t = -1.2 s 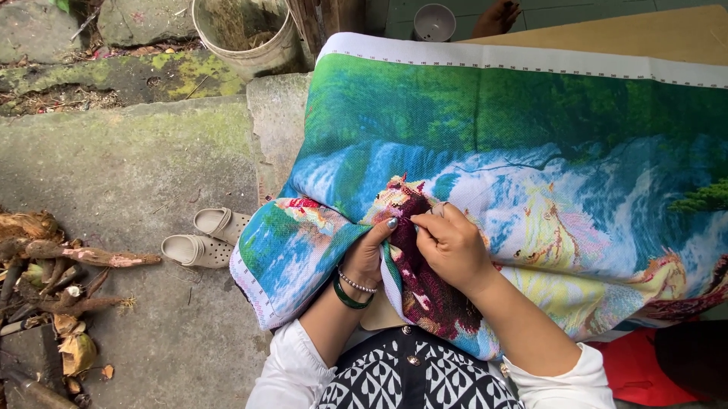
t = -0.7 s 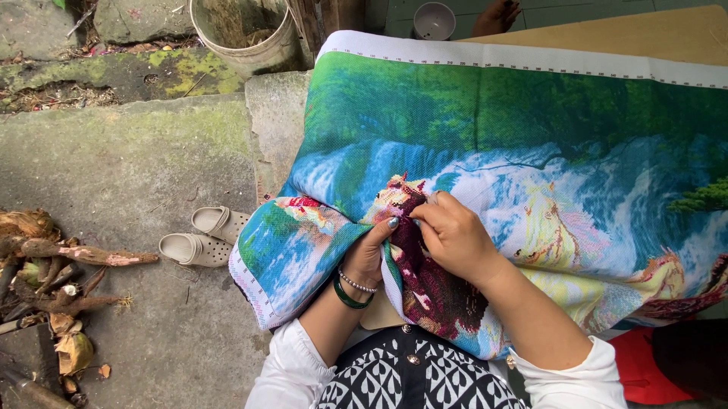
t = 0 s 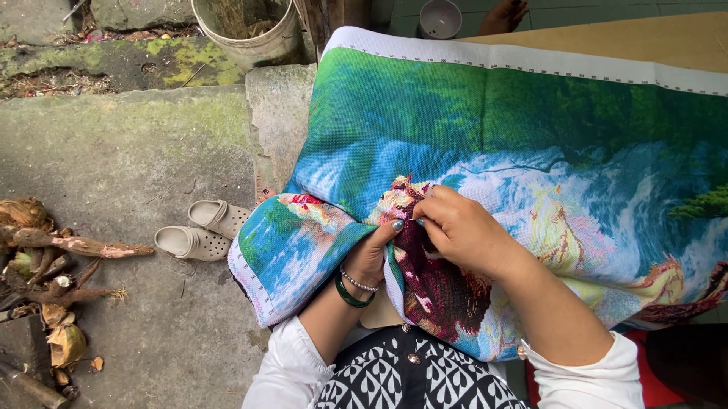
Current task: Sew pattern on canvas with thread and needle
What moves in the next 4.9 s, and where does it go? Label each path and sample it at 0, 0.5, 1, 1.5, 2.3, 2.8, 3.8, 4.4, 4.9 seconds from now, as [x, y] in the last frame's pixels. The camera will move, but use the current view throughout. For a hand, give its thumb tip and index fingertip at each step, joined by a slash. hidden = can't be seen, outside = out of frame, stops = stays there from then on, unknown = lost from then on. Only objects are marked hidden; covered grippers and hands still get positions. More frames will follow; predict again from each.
printed cross-stitch canvas: [500, 187] [497, 185] [501, 187] [505, 187] [507, 186] [500, 134] [496, 147] stops
needle with dark thread: [413, 218] [412, 216] [410, 204] [387, 285] [574, 212] [501, 127] [506, 121] [516, 133] [549, 173]
left hand: [410, 222]/[408, 225] [415, 221]/[414, 222] [409, 223]/[414, 223] [402, 218]/[417, 216] [404, 208]/[414, 202] [379, 203]/[394, 191] [333, 260]/[330, 241] [334, 261]/[333, 242] [378, 236]/[391, 206]
right hand: [426, 218]/[418, 221] [424, 205]/[413, 217] [431, 218]/[411, 206] [400, 310]/[387, 313] [590, 221]/[594, 203] [508, 111]/[506, 108] [519, 116]/[517, 102] [527, 120]/[519, 113] [592, 167]/[590, 159]

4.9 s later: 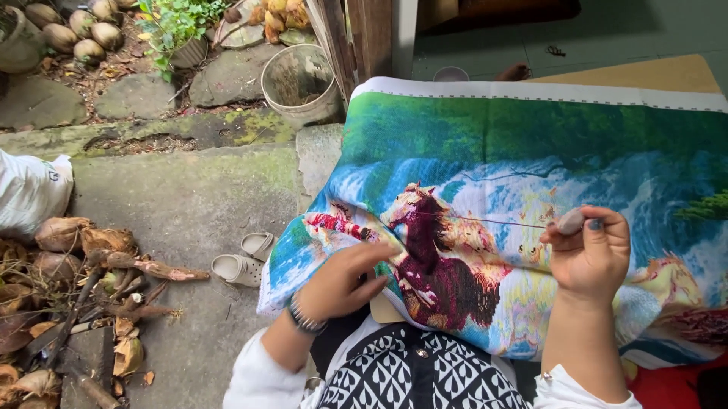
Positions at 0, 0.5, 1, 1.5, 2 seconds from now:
needle with dark thread: [551, 227] [534, 233] [595, 239] [446, 212] [424, 225]
left hand: [389, 279]/[400, 252] [444, 245]/[428, 198] [440, 243]/[430, 199] [360, 293]/[361, 310] [401, 243]/[399, 258]
right hand: [589, 221]/[587, 214] [573, 232]/[565, 232] [644, 247]/[644, 250] [457, 208]/[447, 204] [435, 224]/[426, 222]

